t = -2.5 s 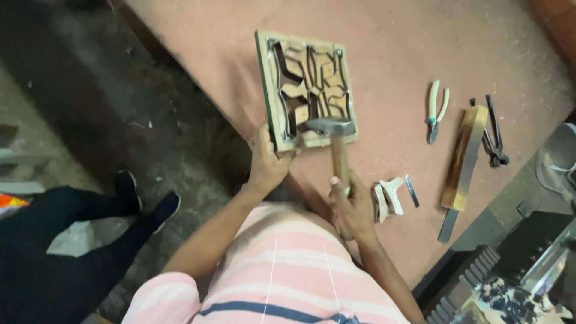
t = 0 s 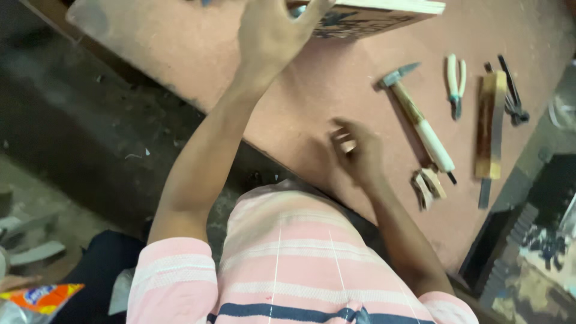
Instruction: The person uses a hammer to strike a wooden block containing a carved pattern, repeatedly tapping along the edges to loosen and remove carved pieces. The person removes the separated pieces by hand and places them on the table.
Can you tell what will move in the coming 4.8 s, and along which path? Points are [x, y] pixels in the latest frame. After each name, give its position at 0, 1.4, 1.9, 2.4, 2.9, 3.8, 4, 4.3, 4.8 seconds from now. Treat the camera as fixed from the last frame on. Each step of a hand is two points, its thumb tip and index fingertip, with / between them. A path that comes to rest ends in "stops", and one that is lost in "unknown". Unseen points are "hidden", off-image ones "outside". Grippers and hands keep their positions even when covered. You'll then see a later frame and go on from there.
hammer with wooden handle and white grip: [415, 117] [415, 117] [385, 92] [444, 86] stops
bunch of carved wooden pieces: [428, 186] [390, 171] [379, 165] [378, 167] [398, 165] [400, 154] [397, 151] [397, 146] [413, 57]
right hand: [322, 155]/[328, 139] [376, 177]/[376, 161] [380, 126]/[394, 112] [402, 140]/[407, 125] [408, 161]/[410, 151] [362, 170]/[387, 135] [347, 173]/[372, 131] [362, 171]/[374, 137] [392, 80]/[411, 48]

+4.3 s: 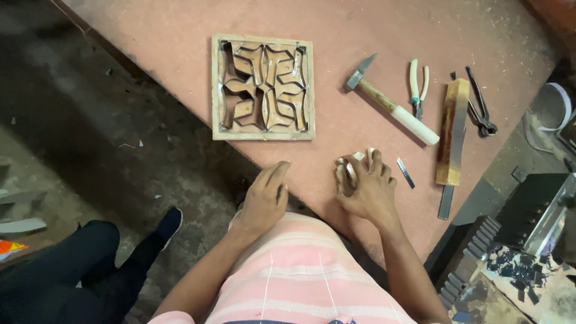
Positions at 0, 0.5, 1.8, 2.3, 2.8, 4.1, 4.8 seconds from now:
square wooden block with carved pattern: [264, 87] [264, 87] [276, 94] [258, 88] [242, 82] [282, 119] [273, 95]
hammer with wooden handle and white grip: [390, 104] [390, 104] [390, 104] [390, 104] [396, 98] [349, 144] [336, 139]
bunch of carved wooden pieces: [354, 167] [367, 87] [354, 15] stops
left hand: [283, 188]/[286, 164] [256, 169]/[256, 148] [241, 36]/[235, 20] [191, 99]/[161, 91] [250, 129]/[233, 126] [260, 140]/[259, 129] [258, 123]/[250, 105]
right hand: [337, 190]/[347, 157] [360, 103]/[376, 73] [311, 157]/[326, 136] [350, 133]/[356, 126] [393, 106]/[389, 113] [333, 178]/[339, 172] [328, 162]/[322, 166]

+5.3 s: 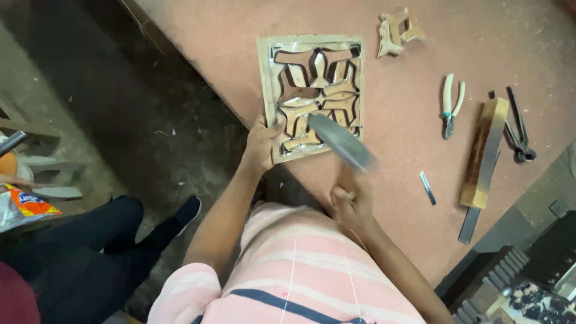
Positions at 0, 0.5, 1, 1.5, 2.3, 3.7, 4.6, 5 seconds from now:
square wooden block with carved pattern: [313, 96] [311, 98] [313, 96] [317, 106] [307, 97] [300, 103] [296, 102] [296, 106]
hammer with wooden handle and white grip: [347, 176] [330, 164] [360, 172] [332, 171] [318, 168] [370, 178] [328, 175] [320, 175]
left hand: [282, 124]/[281, 116] [279, 119]/[282, 107] [281, 120]/[278, 100] [282, 127]/[287, 121] [271, 115]/[275, 112] [290, 111]/[284, 94] [280, 139]/[279, 130] [272, 135]/[272, 123]
right hand: [336, 188]/[333, 188] [337, 183]/[336, 187] [348, 187]/[341, 186] [338, 188]/[336, 191] [328, 181]/[330, 184] [388, 141]/[380, 146] [338, 188]/[338, 186] [323, 184]/[326, 188]

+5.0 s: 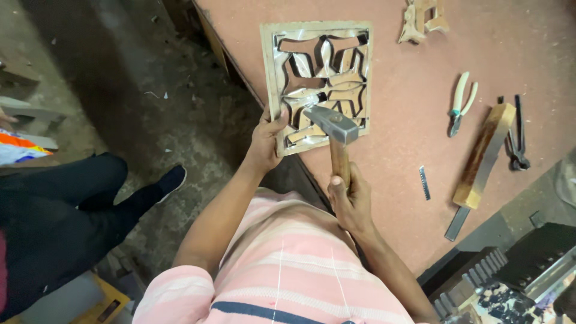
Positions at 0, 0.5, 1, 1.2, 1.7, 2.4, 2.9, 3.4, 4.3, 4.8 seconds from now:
square wooden block with carved pattern: [319, 86] [325, 87] [337, 90] [340, 88] [329, 90] [359, 58] [322, 75] [317, 106] [357, 126] [357, 126]
hammer with wooden handle and white grip: [339, 162] [332, 153] [334, 159] [334, 159] [381, 199] [414, 231] [414, 231] [414, 231] hidden hidden
Y-shaped wooden piece: hidden hidden hidden hidden hidden hidden [386, 135] [453, 68] [461, 58] [461, 58]
left hand: [286, 112]/[288, 99] [287, 107]/[293, 101] [289, 107]/[295, 104] [291, 108]/[299, 105] [304, 106]/[301, 92] [332, 56]/[332, 51] [275, 83]/[275, 70] [288, 138]/[271, 110] [282, 107]/[259, 82] [325, 120]/[285, 87]
right hand: [335, 171]/[334, 176] [328, 165]/[330, 169] [328, 173]/[335, 178] [330, 174]/[339, 176] [369, 204]/[381, 194] [293, 154]/[304, 122] [401, 143]/[401, 131] [426, 82]/[455, 48] [410, 143]/[415, 142] unknown

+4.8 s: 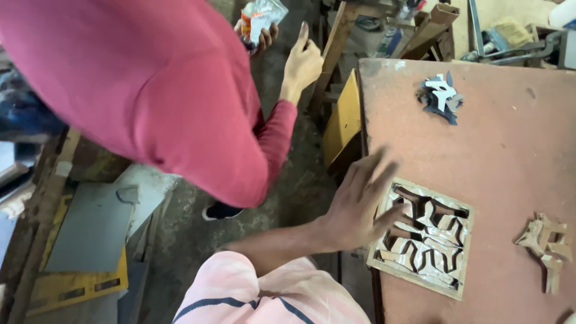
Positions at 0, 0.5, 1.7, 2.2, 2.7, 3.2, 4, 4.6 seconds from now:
square wooden block with carved pattern: [423, 236] [405, 242] [383, 206] [404, 208] [403, 205] stops
hammer with wooden handle and white grip: hidden hidden outside [396, 300] [411, 303] [406, 304] [405, 297] [403, 305]
left hand: [399, 215]/[388, 177] [366, 252]/[362, 213] [343, 222]/[344, 211] [364, 245]/[373, 213] [365, 237]/[366, 216] [367, 234]/[365, 217] [362, 235]/[363, 217] [366, 234]/[367, 219]

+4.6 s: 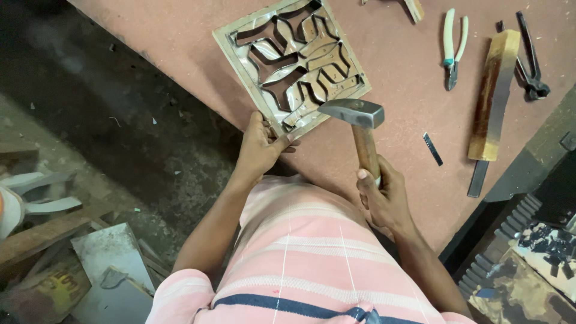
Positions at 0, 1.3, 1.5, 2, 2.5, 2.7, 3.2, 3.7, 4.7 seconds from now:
square wooden block with carved pattern: [292, 67] [299, 64] [293, 64] [281, 56] [283, 58] [291, 59] [325, 62] [334, 61] [345, 14]
hammer with wooden handle and white grip: [366, 157] [351, 143] [351, 141] [332, 122] [322, 124] [323, 127] [353, 145] [371, 151] [421, 164]
left hand: [290, 133]/[278, 119] [287, 132]/[278, 116] [277, 131]/[270, 108] [241, 116]/[234, 75] [241, 114]/[237, 79] [253, 117]/[245, 85] [305, 132]/[289, 110] [323, 134]/[302, 109] [324, 63]/[311, 31]
right hand: [360, 171]/[362, 177] [345, 151]/[348, 151] [346, 153]/[353, 159] [327, 133]/[332, 129] [316, 136]/[322, 129] [323, 142]/[324, 137] [350, 163]/[352, 167] [365, 162]/[366, 165] [392, 161]/[397, 170]

